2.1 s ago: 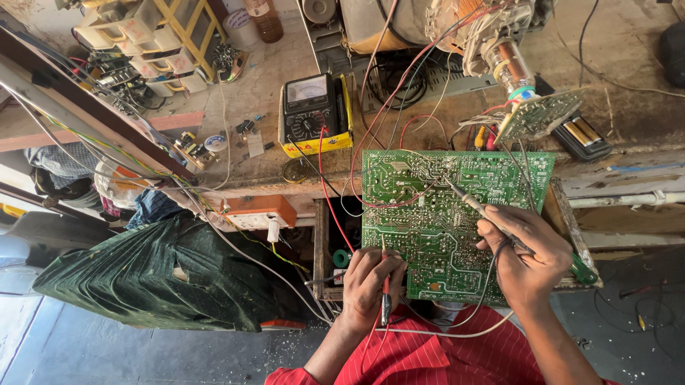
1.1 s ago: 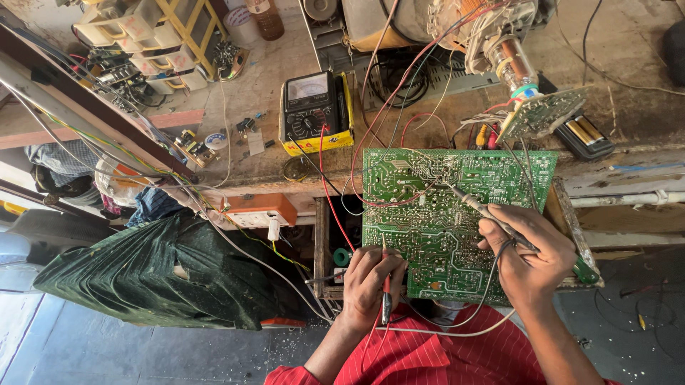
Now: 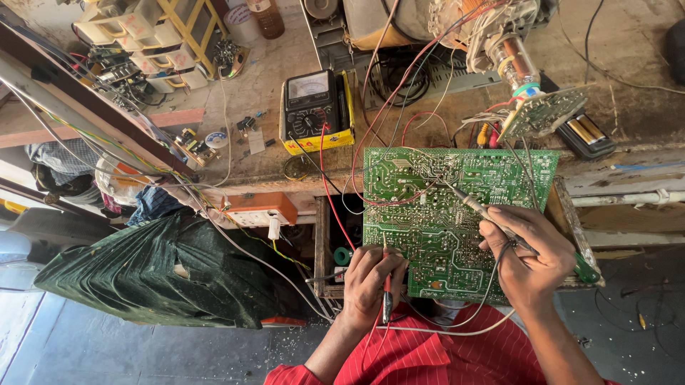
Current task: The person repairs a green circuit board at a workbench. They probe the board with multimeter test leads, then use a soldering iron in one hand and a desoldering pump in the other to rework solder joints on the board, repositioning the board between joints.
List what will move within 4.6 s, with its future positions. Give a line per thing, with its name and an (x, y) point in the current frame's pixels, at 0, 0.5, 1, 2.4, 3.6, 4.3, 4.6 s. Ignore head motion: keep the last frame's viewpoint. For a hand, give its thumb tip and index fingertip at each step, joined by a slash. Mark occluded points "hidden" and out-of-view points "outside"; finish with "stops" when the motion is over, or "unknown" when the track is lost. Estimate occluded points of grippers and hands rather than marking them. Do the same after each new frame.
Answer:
red multimeter probe: (386, 286) (387, 286) (387, 286) (388, 285) (388, 286) (413, 298) (492, 371)
black multimeter probe: (493, 217) (496, 216) (494, 215) (492, 216) (490, 219) (542, 258) (552, 353)
left hand: (402, 261)/(400, 257) (402, 261)/(400, 256) (402, 262)/(400, 257) (402, 261)/(400, 256) (402, 261)/(400, 257) (416, 300)/(419, 274) (466, 360)/(496, 341)
right hand: (487, 222)/(493, 207) (489, 221)/(496, 205) (488, 220)/(496, 203) (489, 223)/(495, 206) (488, 227)/(493, 210) (521, 276)/(520, 255) (555, 363)/(546, 331)

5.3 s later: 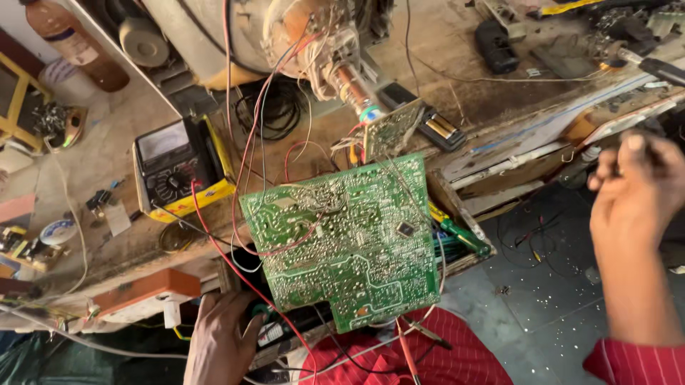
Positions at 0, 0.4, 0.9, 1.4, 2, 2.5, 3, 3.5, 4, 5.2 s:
soldering iron with black handle: (649, 65) (657, 59) (655, 122) (590, 160) (549, 160) (557, 171) (566, 177) (457, 262) (450, 251) (416, 251)
green solder wire spool: (260, 312) (260, 312) (260, 312) (258, 314) (216, 294) (198, 312) (137, 356) outside (344, 371) (303, 346)
left hand: (261, 318)/(252, 293) (258, 323)/(258, 300) (253, 319)/(261, 292) (250, 313)/(257, 291) (207, 292)/(213, 282) (186, 294)/(201, 298) (187, 326)/(172, 353) outside (399, 348)/(394, 319) (351, 296)/(354, 289)
right hand: (640, 138)/(638, 142) outside outside (618, 153)/(598, 169) (587, 156)/(577, 160) (581, 162)/(563, 172) (587, 181)/(573, 187) (480, 291)/(476, 258) (451, 285)/(474, 266) (406, 279)/(423, 274)

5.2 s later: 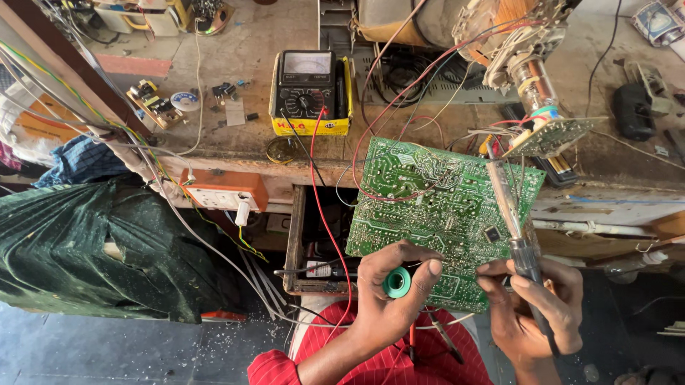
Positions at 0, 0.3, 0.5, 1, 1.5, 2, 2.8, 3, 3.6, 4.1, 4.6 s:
soldering iron with black handle: (522, 251) (522, 244) (528, 234) (567, 205) (557, 199) (559, 194) (560, 187) stops
green solder wire spool: (396, 282) (407, 283) (415, 287) (407, 236) (410, 233) (410, 232) (415, 232) stops
left hand: (438, 265)/(438, 261) (442, 267)/(443, 257) (441, 270)/(446, 261) (421, 209)/(415, 204) (423, 204)/(417, 204) (421, 205)/(417, 203) (424, 205)/(420, 201) stops
right hand: (485, 275)/(520, 273) (491, 270)/(521, 270) (505, 265)/(531, 259) (614, 219)/(594, 220) (601, 210)/(586, 216) (604, 203)/(586, 217) (610, 194)/(592, 216) (613, 192)/(593, 215) stops

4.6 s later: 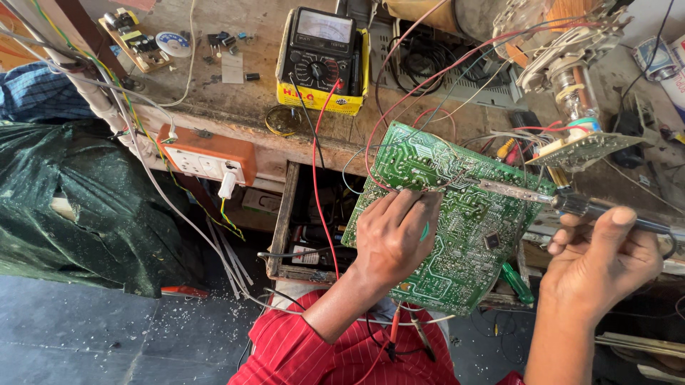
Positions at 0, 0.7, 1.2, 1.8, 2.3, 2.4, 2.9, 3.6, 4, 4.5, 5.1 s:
green solder wire spool: (423, 230) (422, 228) (424, 228) (426, 228) (425, 228) (425, 229) (420, 233) (436, 224) stops
left hand: (432, 207)/(434, 193) (433, 202)/(431, 196) (432, 205)/(435, 190) (433, 204)/(435, 189) (434, 206)/(437, 189) (434, 202)/(435, 192) (434, 204)/(431, 202) (445, 203)/(447, 186) stops
right hand: (620, 215)/(595, 235) (617, 215)/(593, 235) (619, 217)/(592, 236) (614, 219)/(591, 234) (614, 221)/(591, 241) (615, 222)/(590, 240) (627, 231)/(596, 242) (618, 229)/(594, 243) stops

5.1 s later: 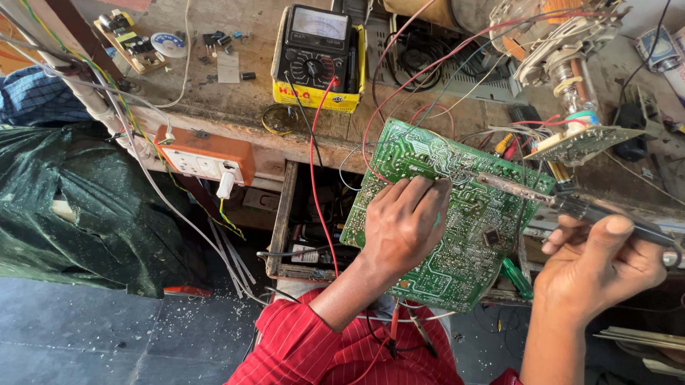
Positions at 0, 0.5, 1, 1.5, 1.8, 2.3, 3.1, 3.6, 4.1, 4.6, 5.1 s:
soldering iron with black handle: (563, 202) (558, 202) (570, 204) (548, 230) (548, 232) (532, 231) stops
green solder wire spool: (437, 219) (423, 239) (414, 244) (418, 233) (433, 231) (436, 234) (438, 234) (438, 235) (428, 243) (415, 241) (415, 241)
left hand: (444, 197)/(445, 182) (442, 210)/(436, 210) (434, 217)/(430, 214) (436, 206)/(433, 205) (447, 201)/(442, 206) (447, 202)/(437, 218) (446, 206)/(441, 209) (446, 208)/(443, 207) (441, 210)/(431, 223) (429, 211)/(424, 219) (429, 211)/(425, 219)
right hand: (614, 225)/(590, 233) (614, 223)/(594, 229) (628, 225)/(606, 234) (598, 242)/(575, 251) (601, 246)/(580, 253) (576, 241)/(553, 247) (570, 246)/(554, 246) (569, 251)/(554, 249) stops

